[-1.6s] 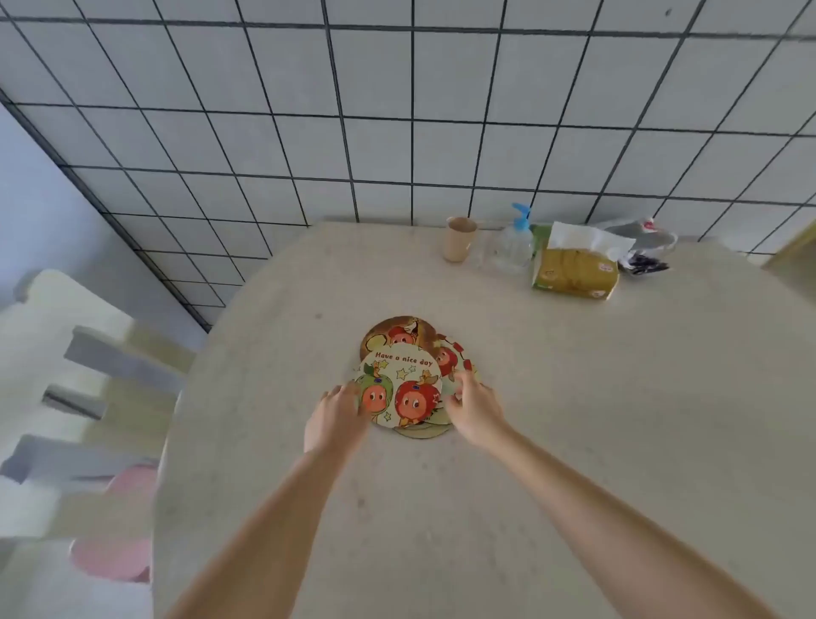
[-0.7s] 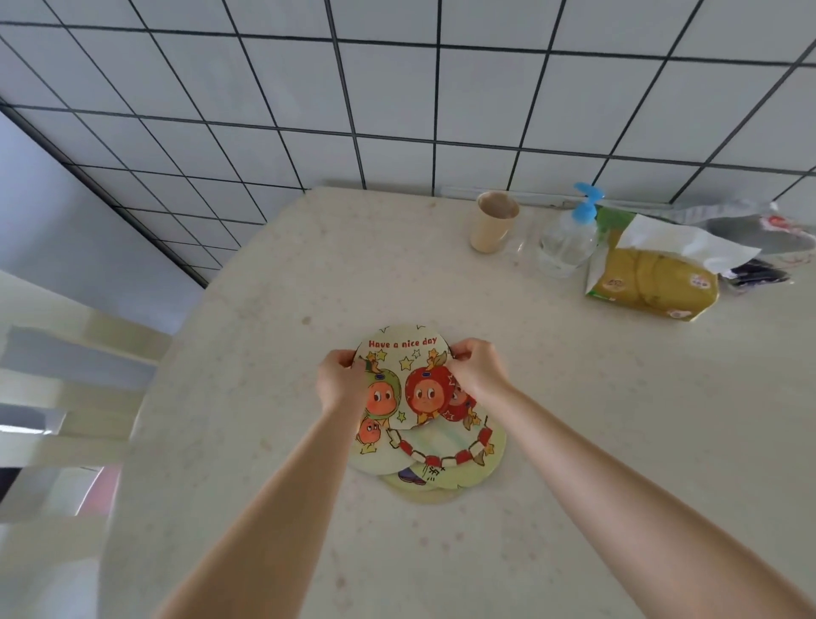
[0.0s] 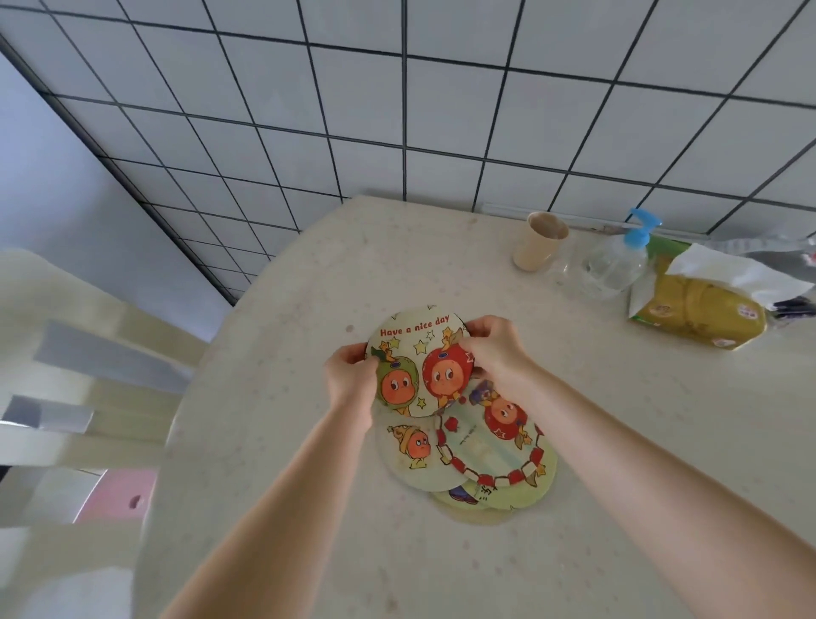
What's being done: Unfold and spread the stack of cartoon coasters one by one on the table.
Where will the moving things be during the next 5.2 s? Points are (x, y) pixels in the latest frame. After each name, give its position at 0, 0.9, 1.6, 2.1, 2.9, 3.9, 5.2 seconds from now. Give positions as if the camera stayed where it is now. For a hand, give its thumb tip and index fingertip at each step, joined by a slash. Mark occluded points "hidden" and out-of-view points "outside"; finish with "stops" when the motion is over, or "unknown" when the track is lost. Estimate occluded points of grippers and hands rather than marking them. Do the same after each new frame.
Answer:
"Have a nice day" coaster: (420, 361) (350, 327) (302, 480) (300, 485) stops
coaster with red-and-white rim: (490, 434) (490, 434) (490, 434) (490, 434) (490, 427) (430, 421) outside
left hand: (371, 360)/(376, 344) (302, 343)/(302, 336) (243, 476)/(245, 468) (241, 477)/(250, 452) (444, 408)/(433, 387) (387, 437)/(391, 432) outside
right hand: (460, 339)/(458, 328) (385, 293)/(382, 292) (348, 467)/(350, 453) (388, 499)/(388, 484) (535, 450)/(530, 451) (470, 420)/(470, 416) outside

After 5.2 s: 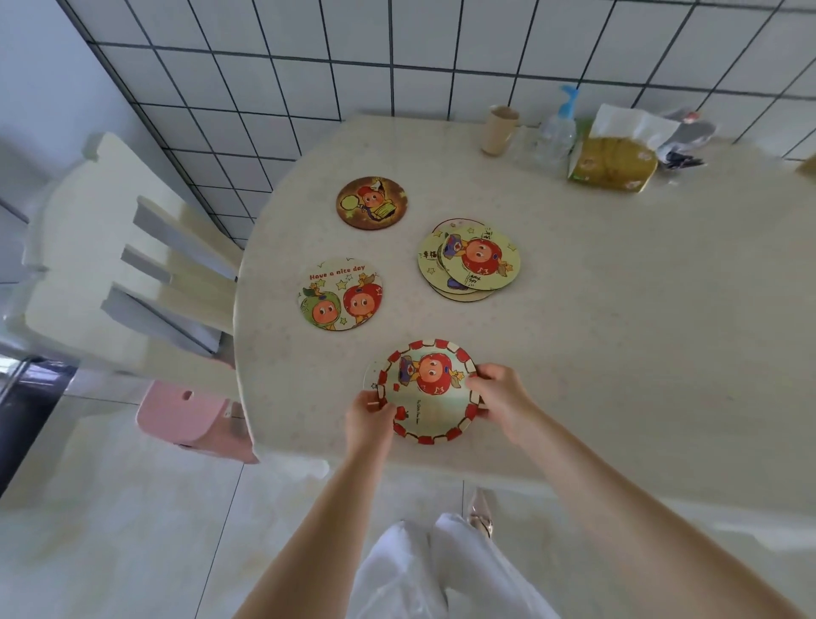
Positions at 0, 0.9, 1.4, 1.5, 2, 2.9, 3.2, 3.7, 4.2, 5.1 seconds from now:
coaster with red-and-white rim: (428, 391) (543, 412) stops
yellow-green coaster with red apple character: (481, 257) (481, 257) (481, 257) (481, 257) (484, 249) (463, 247) (469, 245) (520, 272) (677, 386) (756, 415)
yellow-green coaster with green apple character: (436, 264) (436, 264) (436, 264) (436, 264) (436, 264) (464, 282) (480, 294) (510, 315) (653, 434) (658, 417)
left hand: (391, 410)/(392, 398) (512, 429)/(510, 423) (481, 374)/(475, 362) (475, 345)/(470, 332) (451, 261)/(441, 251) (428, 252)/(424, 252) (438, 248)/(435, 247) (480, 276)/(476, 276) (630, 389)/(626, 387) (701, 420)/(707, 415)
right hand: (466, 384)/(457, 380) (588, 407)/(585, 400) (590, 345)/(577, 343) (578, 319)/(566, 320) (520, 256)/(521, 259) (491, 247)/(491, 235) (495, 248)/(486, 238) (546, 264)/(540, 258) (697, 370)/(698, 366) (785, 399)/(781, 396)

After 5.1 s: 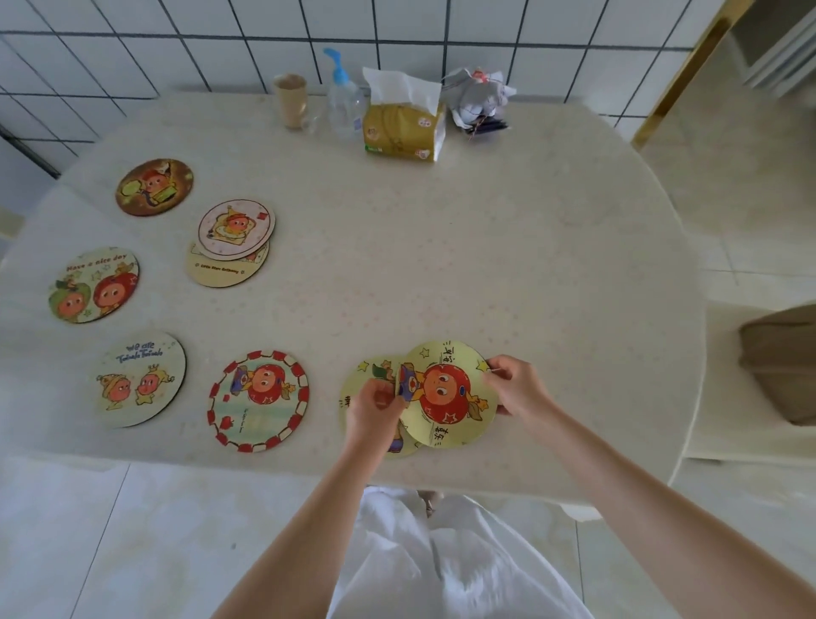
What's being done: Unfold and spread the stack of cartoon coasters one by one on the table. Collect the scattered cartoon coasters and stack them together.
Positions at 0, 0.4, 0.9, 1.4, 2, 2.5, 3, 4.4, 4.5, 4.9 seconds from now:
yellow-green coaster with red apple character: (446, 393) (537, 420) (542, 437) stops
pale pink coaster with toast character: (235, 228) (235, 228) (235, 228) (235, 228) (235, 228) (244, 230) (237, 249) (353, 284) (395, 290) (580, 316)
tan "Little Stars Gathering" coaster: (226, 264) (226, 264) (226, 264) (226, 264) (226, 264) (226, 264) (233, 278) (298, 274) (340, 280) (530, 299)
left hand: (399, 399)/(399, 395) (492, 423)/(492, 417) (484, 423)/(492, 417) (367, 353)/(367, 346) (193, 273)/(193, 262) (191, 225)/(191, 215) (195, 244)/(194, 235) (316, 294)/(311, 282) (361, 303)/(354, 292) (554, 327)/(548, 319)
right hand: (486, 375)/(475, 373) (582, 404)/(577, 389) (612, 420)/(601, 398) (452, 314)/(445, 314) (288, 244)/(287, 249) (263, 229)/(264, 232) (248, 242)/(248, 236) (378, 272)/(374, 259) (423, 278)/(417, 264) (620, 309)/(610, 294)

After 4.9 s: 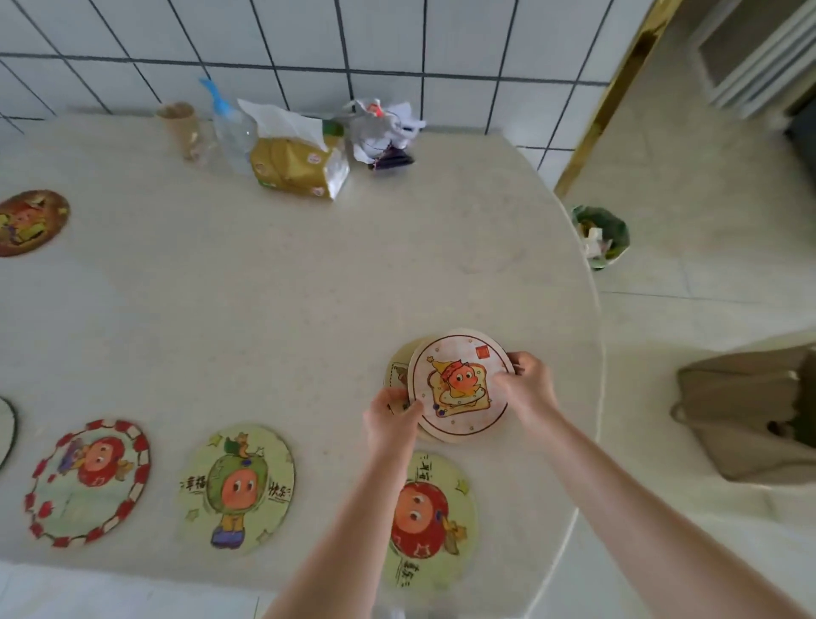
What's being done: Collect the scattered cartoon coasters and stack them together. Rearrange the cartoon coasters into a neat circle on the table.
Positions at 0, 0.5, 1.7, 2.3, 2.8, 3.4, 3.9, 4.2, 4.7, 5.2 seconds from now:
pale pink coaster with toast character: (460, 384) (512, 378) (483, 247) stops
tan "Little Stars Gathering" coaster: (402, 366) (483, 364) (483, 364) (483, 364) (483, 364) (483, 364) (488, 377) stops
left hand: (424, 400)/(417, 391) (475, 394)/(471, 390) (442, 252)/(447, 243) (447, 261)/(444, 259) (448, 252)/(439, 242) (444, 348)/(445, 335) (434, 369)/(440, 359) (403, 433)/(408, 417) (393, 498)/(391, 489) (370, 551)/(364, 540)
right hand: (498, 380)/(490, 360) (549, 369)/(540, 352) (518, 237)/(524, 221) (526, 236)/(528, 222) (533, 249)/(527, 249) (544, 361)/(543, 343) (542, 373)/(539, 359) (516, 450)/(510, 433) (482, 525)/(472, 501) (468, 507)/(459, 490)

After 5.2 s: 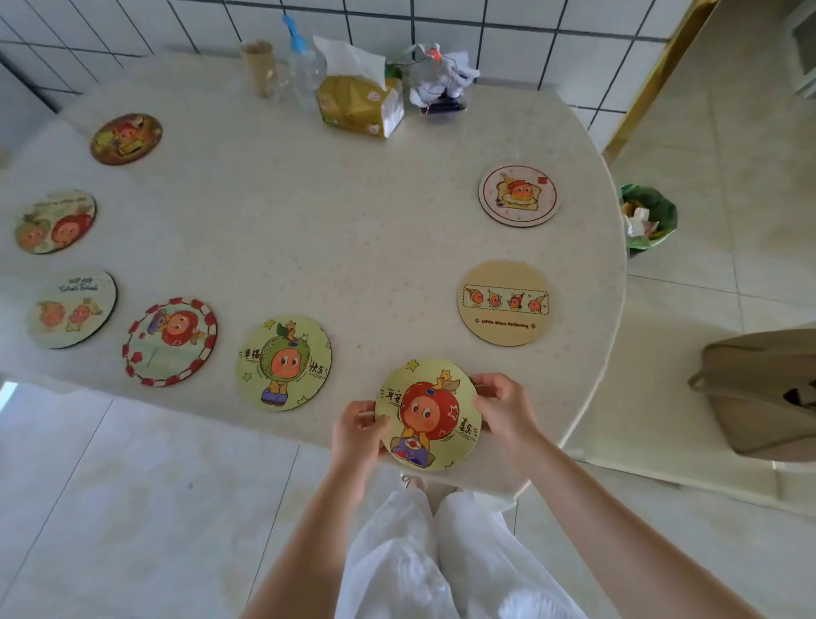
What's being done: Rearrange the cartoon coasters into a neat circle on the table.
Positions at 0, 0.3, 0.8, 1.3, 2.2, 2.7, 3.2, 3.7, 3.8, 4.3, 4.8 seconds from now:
coaster with red-and-white rim: (170, 341) (170, 341) (170, 341) (170, 341) (170, 341) (184, 347) (189, 346) (192, 347) (188, 348) (179, 346) (190, 337)
yellow-green coaster with green apple character: (284, 362) (284, 362) (284, 362) (299, 364) (314, 381) stops
left hand: (387, 420)/(383, 410) (382, 425)/(383, 417) (323, 409)/(328, 392) (236, 365)/(243, 340) (228, 378)/(242, 357) (121, 343)/(130, 325) (137, 311)/(153, 293) (134, 332)/(125, 340) (130, 342)/(118, 350) (118, 343)/(112, 350) (71, 325)/(83, 320)
right hand: (474, 398)/(468, 384) (470, 385)/(462, 371) (422, 376)/(417, 362) (334, 382)/(347, 369) (331, 386)/(333, 374) (188, 388)/(195, 378) (176, 384)/(173, 380) (202, 330)/(206, 317) (201, 324)/(204, 312) (194, 326)/(203, 315) (178, 308)/(180, 300)

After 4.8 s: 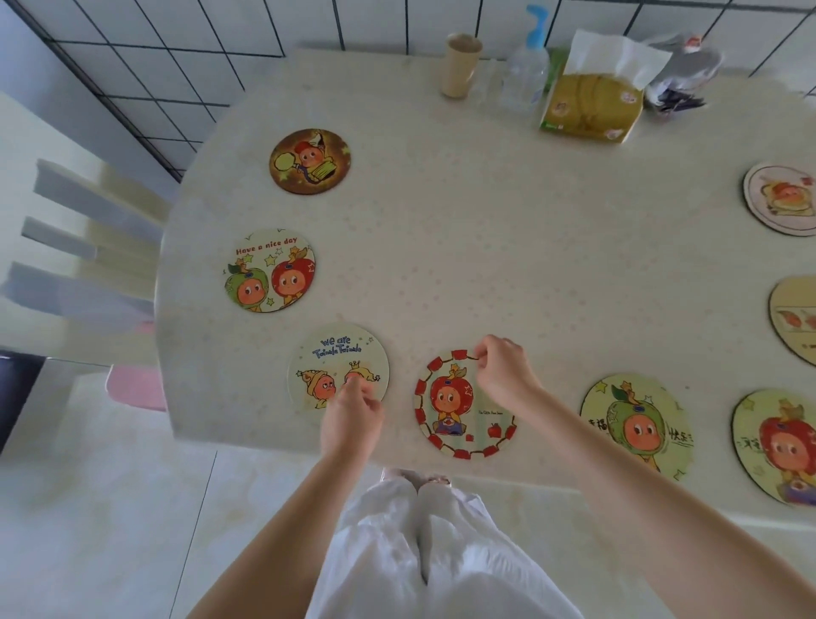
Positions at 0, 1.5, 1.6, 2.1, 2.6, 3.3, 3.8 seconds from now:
left hand: (366, 399)/(370, 390) (231, 376)/(240, 357) (225, 362)/(233, 341) (215, 284)/(221, 272) (212, 271)/(220, 257) (255, 181)/(256, 171) (269, 165)/(262, 153)
right hand: (486, 366)/(476, 354) (354, 368)/(358, 360) (349, 351)/(349, 342) (313, 264)/(317, 256) (311, 265)/(314, 260) (346, 161)/(348, 159) (339, 148)/(336, 144)

